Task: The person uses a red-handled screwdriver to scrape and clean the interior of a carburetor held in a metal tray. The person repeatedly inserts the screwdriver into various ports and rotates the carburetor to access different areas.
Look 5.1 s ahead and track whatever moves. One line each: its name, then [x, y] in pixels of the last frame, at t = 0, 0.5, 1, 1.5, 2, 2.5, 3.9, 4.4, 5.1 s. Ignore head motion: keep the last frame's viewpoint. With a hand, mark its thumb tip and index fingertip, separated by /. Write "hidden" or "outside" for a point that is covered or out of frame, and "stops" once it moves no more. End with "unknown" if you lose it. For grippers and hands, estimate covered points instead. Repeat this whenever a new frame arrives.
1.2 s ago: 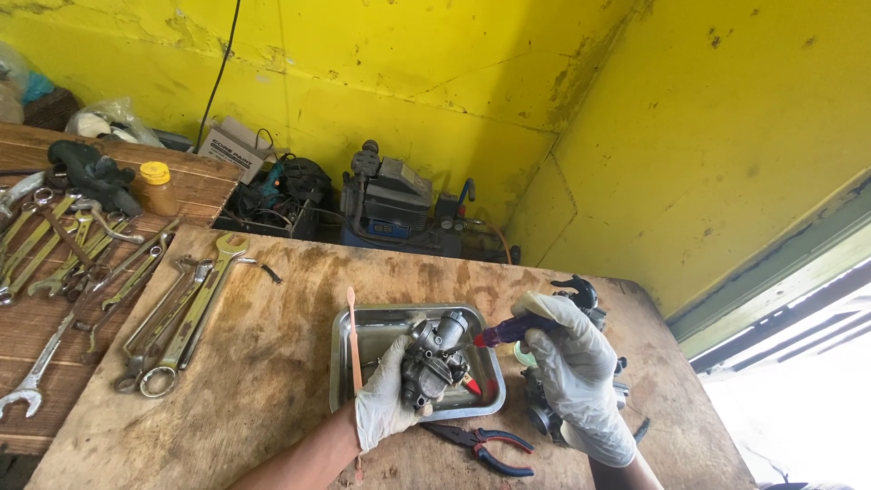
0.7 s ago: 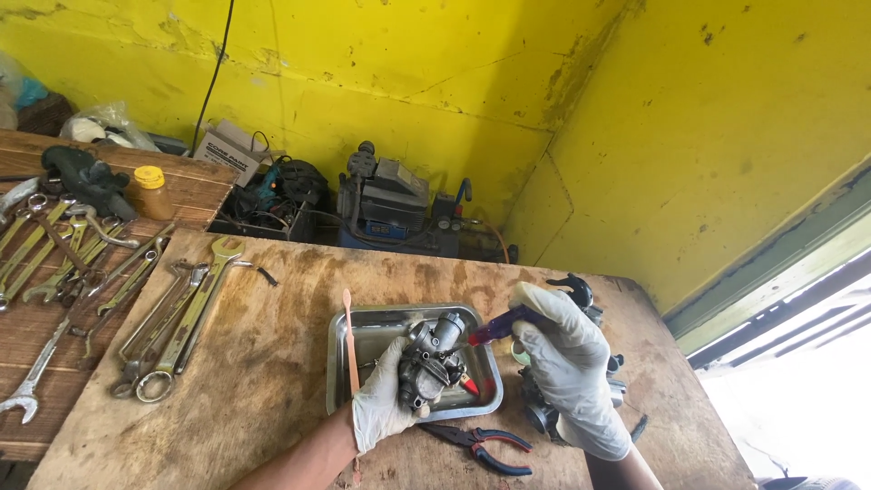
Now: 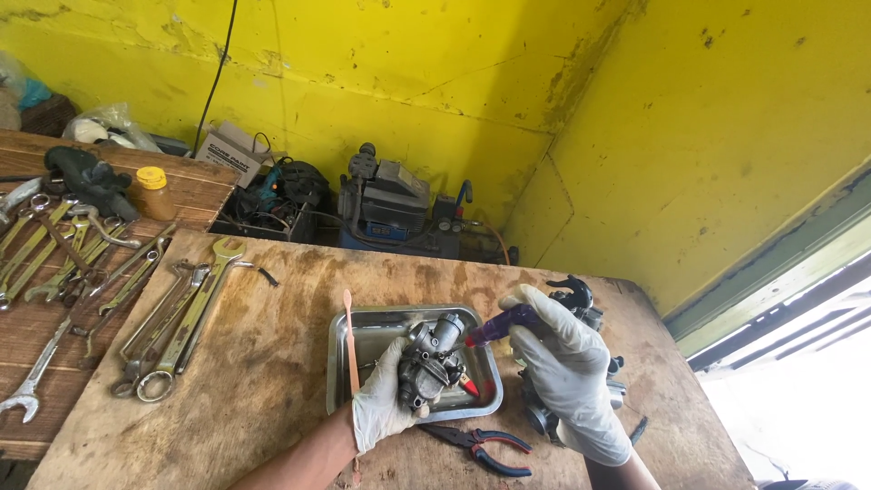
screwdriver with red and purple handle: [486, 333] [486, 335] [486, 334] [488, 337] [486, 337] [494, 346] [508, 375] [506, 381] [499, 347]
left hand: [419, 331]/[442, 362] [411, 330]/[444, 366] [414, 333]/[429, 357] [413, 330]/[445, 363] [418, 333]/[429, 357] [414, 332]/[436, 357] [408, 320]/[434, 344] [409, 326]/[431, 338] [395, 323]/[427, 342]
right hand: [514, 330]/[524, 292] [524, 332]/[523, 296] [520, 335]/[525, 295] [510, 333]/[530, 302] [525, 334]/[532, 295] [544, 341]/[525, 342] [526, 389]/[507, 374] [529, 396]/[520, 378] [474, 370]/[484, 371]

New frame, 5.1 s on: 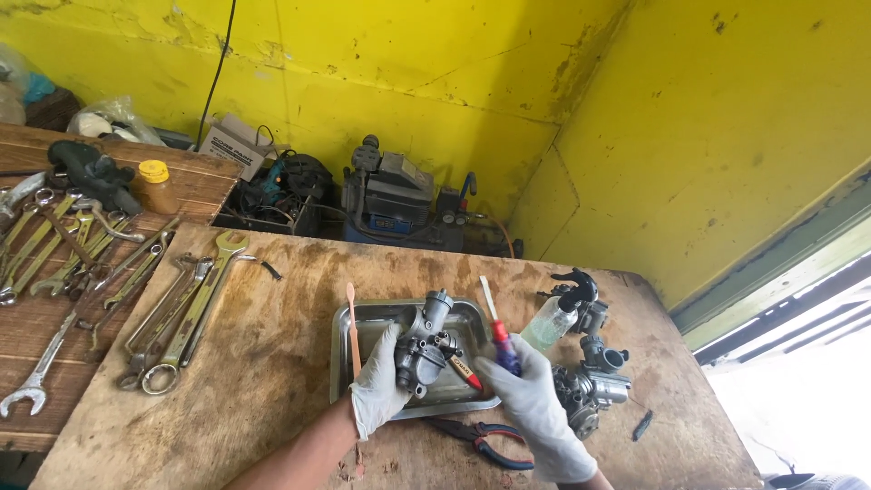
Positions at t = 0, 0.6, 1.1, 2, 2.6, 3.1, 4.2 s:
silver metal carburetor: [425, 344] [412, 332] [416, 334] [363, 295] [353, 287] [353, 289] [366, 295]
screwdriver with red and purple handle: [502, 340] [430, 332] [472, 338] [425, 346] [421, 344] [426, 330] [431, 328]
left hand: [397, 316]/[430, 335] [397, 302]/[423, 319] [388, 308]/[413, 326] [337, 276]/[359, 291] [321, 274]/[352, 285] [323, 275]/[352, 289] [333, 281]/[369, 291]
right hand: [477, 364]/[487, 365] [431, 345]/[428, 324] [460, 346]/[464, 345] [426, 368]/[419, 375] [423, 368]/[431, 369] [437, 353]/[438, 333] [401, 364]/[401, 366]

